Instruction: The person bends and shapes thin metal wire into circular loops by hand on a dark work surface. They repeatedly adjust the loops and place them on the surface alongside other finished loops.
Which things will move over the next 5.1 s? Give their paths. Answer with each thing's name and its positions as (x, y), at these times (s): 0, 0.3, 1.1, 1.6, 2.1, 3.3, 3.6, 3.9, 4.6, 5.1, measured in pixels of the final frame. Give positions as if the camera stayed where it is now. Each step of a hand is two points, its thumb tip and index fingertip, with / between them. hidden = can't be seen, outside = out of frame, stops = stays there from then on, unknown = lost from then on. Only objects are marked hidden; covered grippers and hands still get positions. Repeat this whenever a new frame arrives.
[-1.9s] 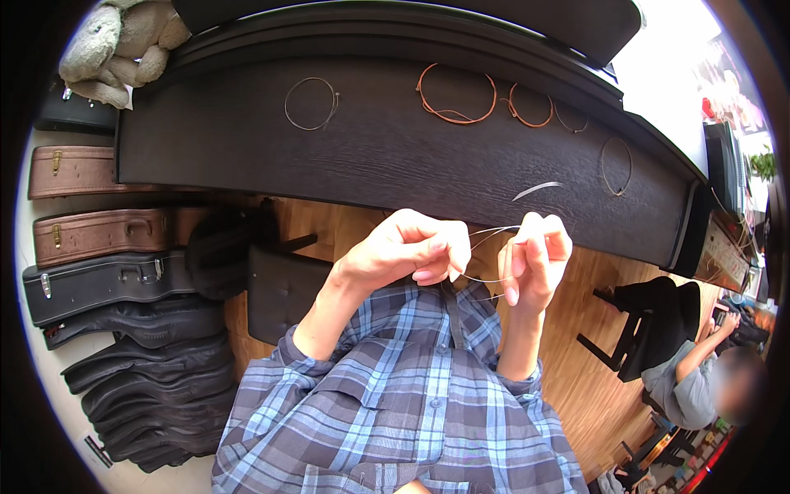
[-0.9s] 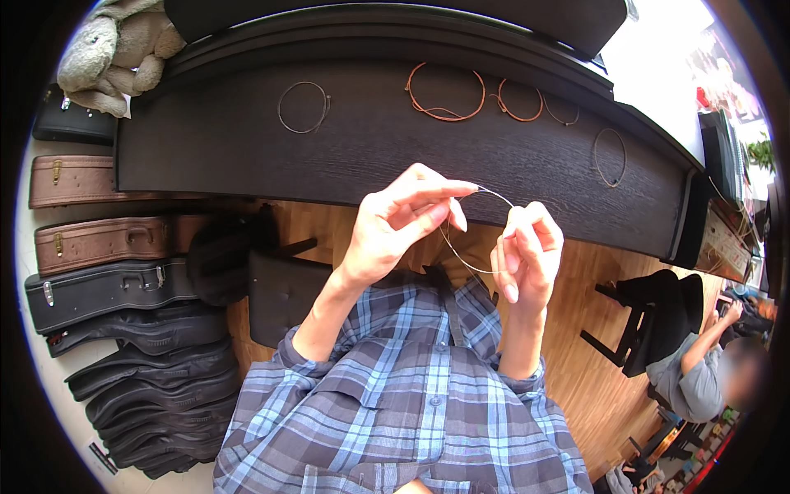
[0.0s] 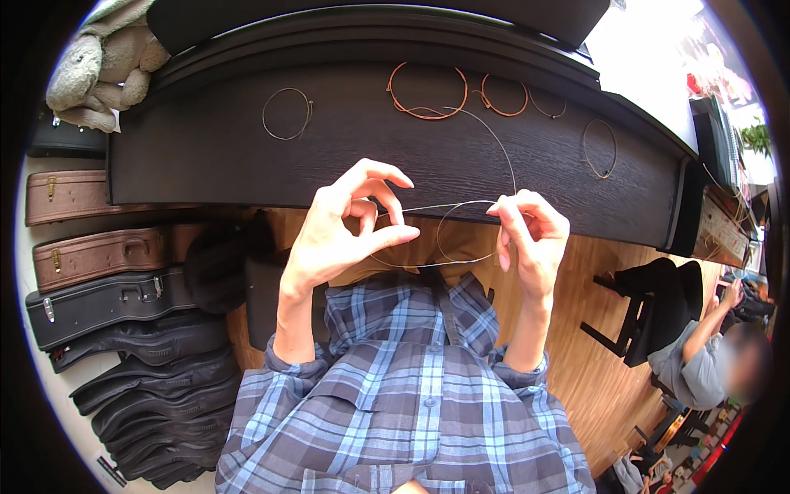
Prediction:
thin silver wire string: (464, 230) (474, 232) (474, 238) (472, 216) (538, 157) (461, 151) (464, 148) (465, 140) (466, 138) (466, 158)
left hand: (414, 235)/(406, 187) (391, 265)/(401, 202) (313, 279)/(365, 204) (370, 190)/(363, 155) (442, 258)/(428, 194) (358, 141)/(374, 148) (332, 151)/(352, 159) (319, 164)/(338, 173) (410, 300)/(406, 298) (423, 272)/(436, 260)
right hand: (501, 205)/(495, 209) (513, 204)/(509, 204) (521, 207)/(526, 208) (531, 179)/(528, 179) (582, 152)/(572, 142) (493, 151)/(494, 148) (492, 151)/(494, 148) (498, 150)/(496, 149) (512, 147)/(503, 146) (506, 151)/(500, 151)

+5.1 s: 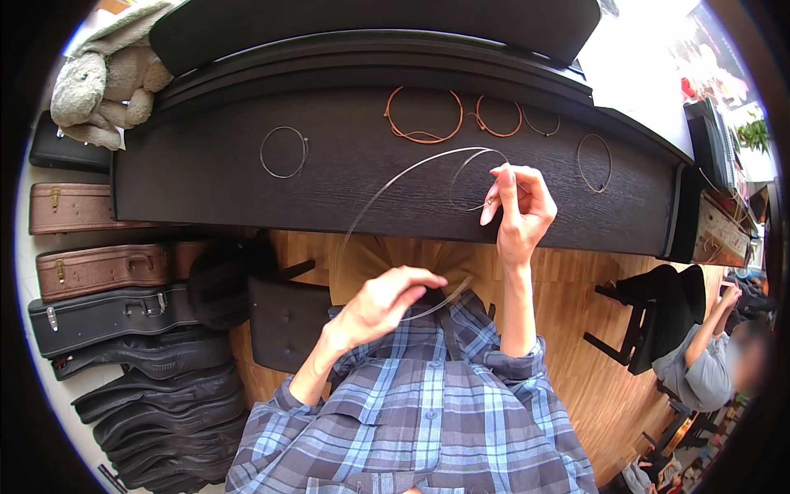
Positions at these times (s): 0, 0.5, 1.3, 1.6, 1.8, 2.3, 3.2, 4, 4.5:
thin silver wire string: (463, 180) (465, 183) (457, 190) (456, 190) (453, 189) (451, 190) (456, 190) (457, 192) (462, 199)
left hand: (424, 291)/(436, 279) (411, 159)/(441, 163) (433, 184)/(430, 170) (436, 194)/(434, 171) (415, 180)/(431, 170) (407, 173)/(424, 182) (433, 182)/(427, 170) (432, 179)/(429, 174) (435, 186)/(432, 180)
right hand: (501, 173)/(496, 173) (492, 175)/(488, 178) (480, 179)/(479, 182) (480, 177)/(481, 180) (480, 177)/(479, 181) (476, 179)/(476, 182) (477, 187)/(475, 188) (508, 169)/(542, 147) (534, 174)/(544, 171)

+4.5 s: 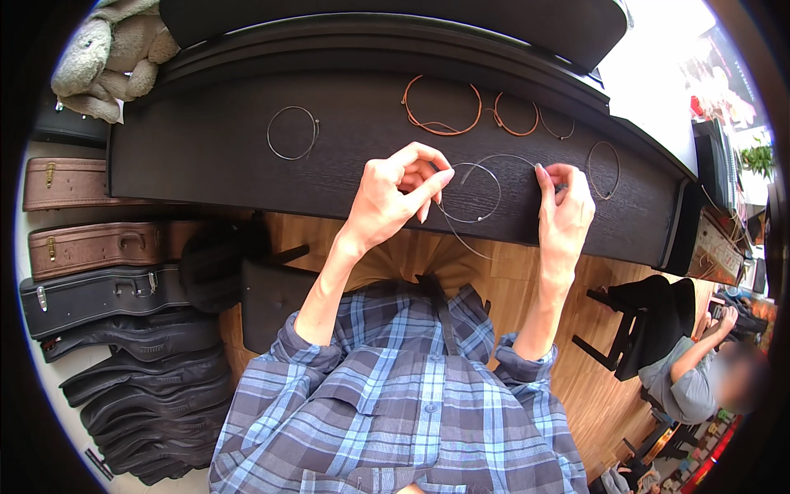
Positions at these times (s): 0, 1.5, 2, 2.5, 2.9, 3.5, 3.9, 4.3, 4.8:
thin silver wire string: (472, 193) (455, 167) (474, 204) (473, 206) (470, 201) (461, 165) (441, 146) (442, 158) (466, 188)
left hand: (447, 177)/(444, 171) (433, 159)/(428, 155) (449, 192)/(447, 185) (451, 195)/(449, 188) (446, 183)/(444, 176) (427, 154)/(423, 147) (412, 135)/(407, 130) (415, 148)/(409, 143) (444, 177)/(433, 157)
right hand: (543, 174)/(553, 171) (527, 236)/(526, 229) (477, 231)/(491, 224) (459, 243)/(453, 214) (469, 240)/(450, 226) (428, 276)/(423, 283) (425, 304)/(428, 302) (480, 276)/(475, 255) (492, 168)/(474, 175)

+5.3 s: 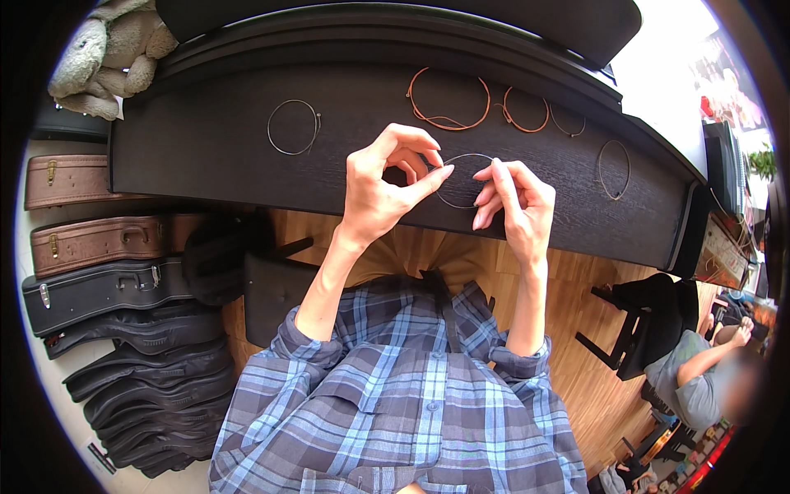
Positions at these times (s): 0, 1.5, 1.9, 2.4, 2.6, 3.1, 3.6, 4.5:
thin silver wire string: (467, 182) (468, 179) (473, 166) (463, 165) (460, 161) (448, 176) (443, 195) (432, 215)
left hand: (446, 170)/(433, 145) (438, 171)/(428, 166) (442, 170)/(446, 158) (439, 171)/(437, 160) (440, 165)/(436, 151) (433, 156)/(428, 142) (435, 162)/(435, 147) (440, 173)/(441, 163)
right hand: (496, 168)/(478, 176) (500, 181)/(481, 192) (498, 168)/(480, 175) (486, 170)/(472, 170) (481, 172)/(471, 167) (492, 164)/(475, 158) (448, 181)/(450, 174) (449, 182)/(453, 176)

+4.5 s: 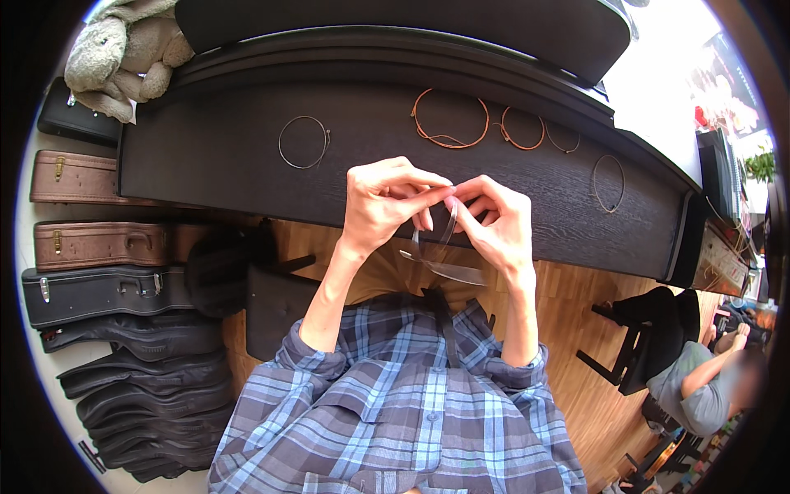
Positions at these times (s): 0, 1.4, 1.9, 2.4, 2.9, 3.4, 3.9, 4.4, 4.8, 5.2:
thin silver wire string: (434, 232) (439, 230) (422, 232) (454, 222) (471, 222) (457, 222) (463, 212) (463, 217) (459, 206) (450, 250)
left hand: (443, 192)/(444, 181) (417, 174)/(419, 165) (448, 206)/(449, 189) (451, 204)/(449, 186) (457, 206)/(453, 186) (444, 191)/(445, 193) (445, 208)/(445, 202) (450, 218)/(444, 208) (447, 188)/(439, 170) (431, 239)/(441, 225)
right hand: (451, 201)/(455, 194) (506, 218)/(508, 207) (465, 234)/(467, 230) (482, 207)/(475, 210) (493, 204)/(484, 205) (474, 212)/(472, 212) (488, 198)/(481, 198) (490, 203)/(483, 201) (478, 200)/(473, 197) (474, 245)/(467, 244)

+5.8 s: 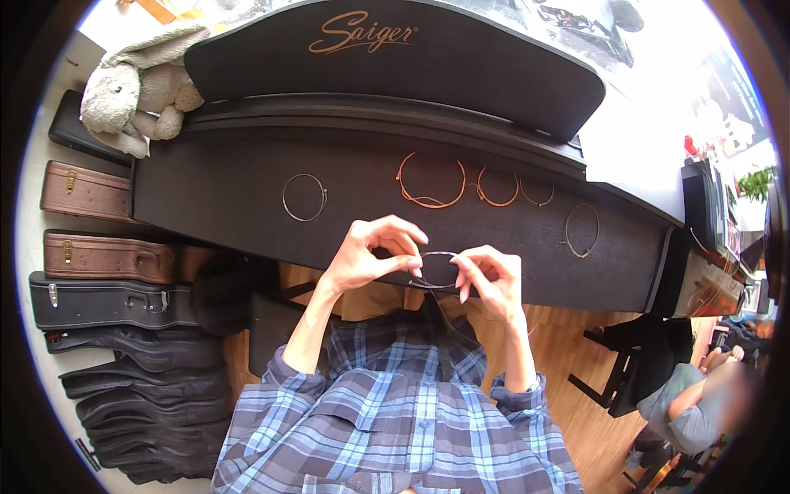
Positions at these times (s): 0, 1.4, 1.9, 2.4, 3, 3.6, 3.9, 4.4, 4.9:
thin silver wire string: (437, 269) (447, 273) (444, 278) (445, 275) (444, 270) (449, 280) (451, 286) stops
left hand: (417, 264)/(423, 239) (417, 250)/(422, 242) (425, 267)/(430, 272) (436, 280)/(417, 270) (431, 256)/(430, 252) (426, 267)/(424, 271) (417, 274)/(407, 286) (383, 299)/(382, 295) (368, 285)/(376, 292)
right hand: (459, 261)/(454, 261) (468, 253)/(462, 252) (461, 257)/(457, 252) (459, 257)/(455, 251) (460, 258)/(455, 253) (472, 261)/(464, 266) stops

